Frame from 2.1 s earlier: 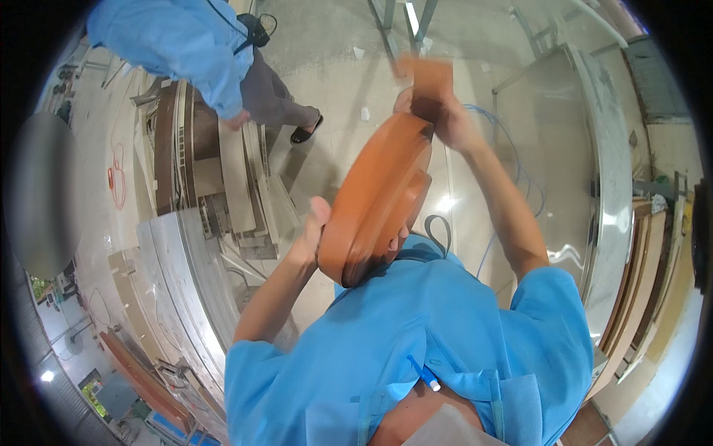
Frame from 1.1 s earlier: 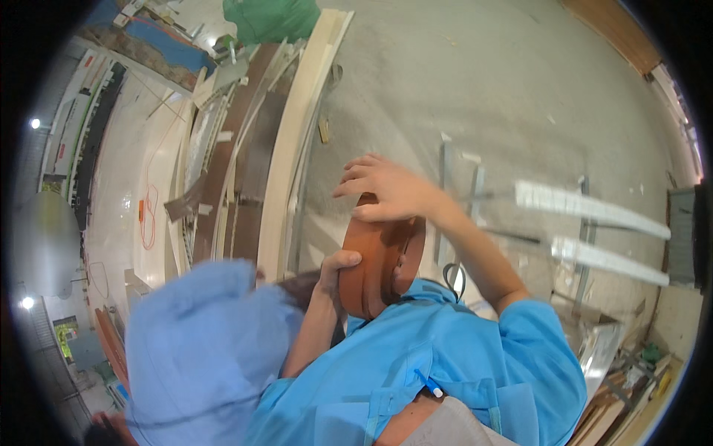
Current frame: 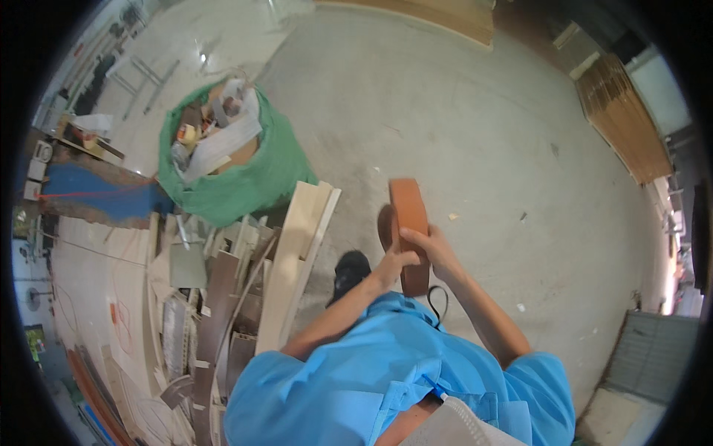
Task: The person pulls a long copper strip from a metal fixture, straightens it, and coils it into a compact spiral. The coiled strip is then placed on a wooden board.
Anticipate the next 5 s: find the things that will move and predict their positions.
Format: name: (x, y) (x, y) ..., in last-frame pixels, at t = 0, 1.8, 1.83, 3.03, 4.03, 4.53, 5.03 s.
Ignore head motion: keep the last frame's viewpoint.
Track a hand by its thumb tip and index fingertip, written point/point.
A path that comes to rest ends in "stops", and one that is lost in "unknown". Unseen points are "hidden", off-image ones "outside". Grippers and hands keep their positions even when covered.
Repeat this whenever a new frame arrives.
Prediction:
copper-brown coiled strip: (408, 236) outside outside outside stops
left hand: (417, 259)/(422, 234) outside outside outside outside stops
right hand: (405, 230)/(405, 229) outside outside outside outside outside outside

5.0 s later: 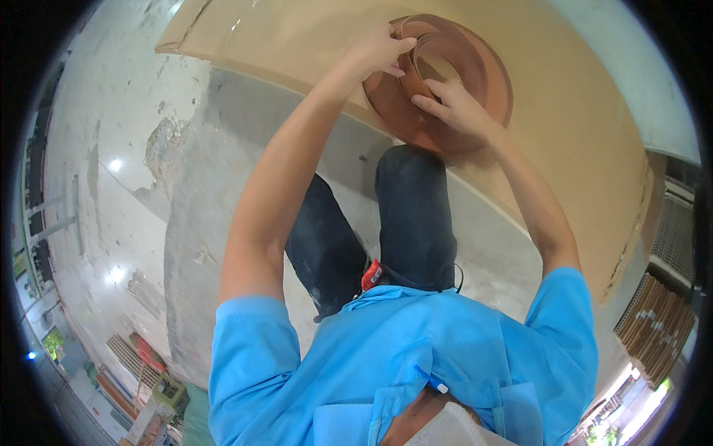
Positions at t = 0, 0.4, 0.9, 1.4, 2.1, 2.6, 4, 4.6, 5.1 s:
left hand: (416, 42)/(402, 38) (420, 41)/(412, 49) (422, 38)/(407, 35) (405, 73)/(403, 53) (395, 69)/(396, 56) (421, 49)/(401, 44) (418, 58)/(404, 55) (418, 55)/(404, 53) (426, 48)/(401, 51)
right hand: (416, 99)/(423, 100) (426, 98)/(430, 102) (415, 76)/(423, 73) (416, 75)/(422, 70) (408, 94)/(418, 81) (415, 106)/(419, 88) (421, 114)/(432, 98) (417, 95)/(414, 102) (427, 93)/(423, 80)

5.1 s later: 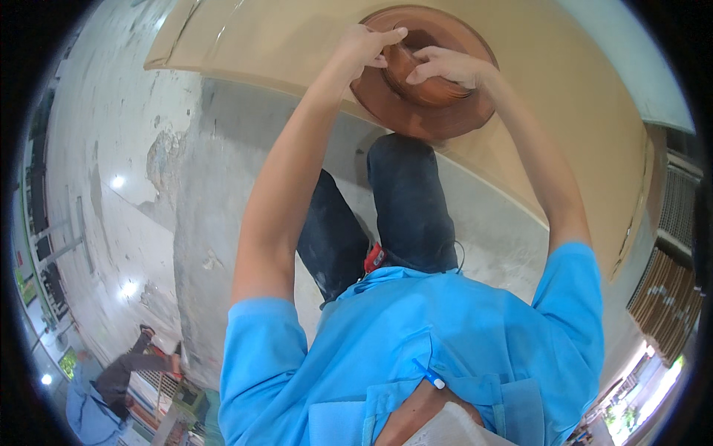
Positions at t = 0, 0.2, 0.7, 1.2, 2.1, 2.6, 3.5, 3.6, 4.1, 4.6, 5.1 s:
left hand: (405, 36)/(382, 42) (397, 31)/(383, 41) (392, 75)/(387, 65) (396, 76)/(377, 54) (400, 79)/(380, 54) (391, 72)/(385, 57) (398, 67)/(392, 55) (398, 67)/(391, 55) (397, 72)/(389, 57) (401, 82)/(402, 74) (399, 84)/(399, 78)
right hand: (410, 79)/(406, 68) (409, 79)/(404, 72) (412, 77)/(406, 69) (412, 80)/(409, 70) (416, 78)/(411, 70) (424, 72)/(413, 64) (465, 42)/(449, 39) (457, 49)/(443, 47) (425, 72)/(417, 63) (422, 55)/(413, 48) (426, 59)/(417, 46)

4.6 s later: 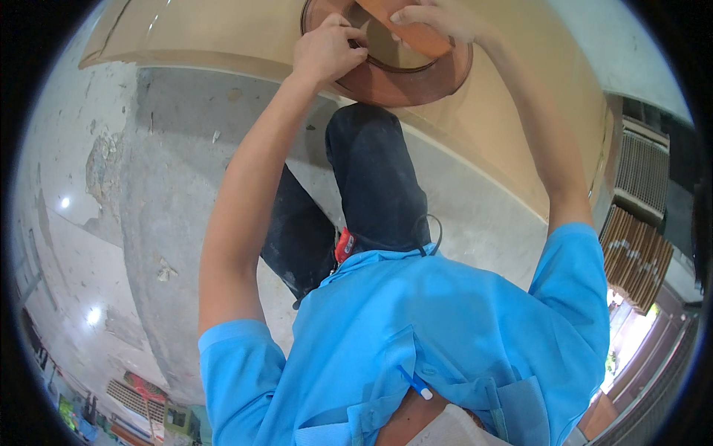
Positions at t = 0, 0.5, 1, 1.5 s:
right hand: (396, 17)/(383, 10) (398, 22)/(385, 8) (381, 38)/(376, 20) (382, 50)/(377, 33)

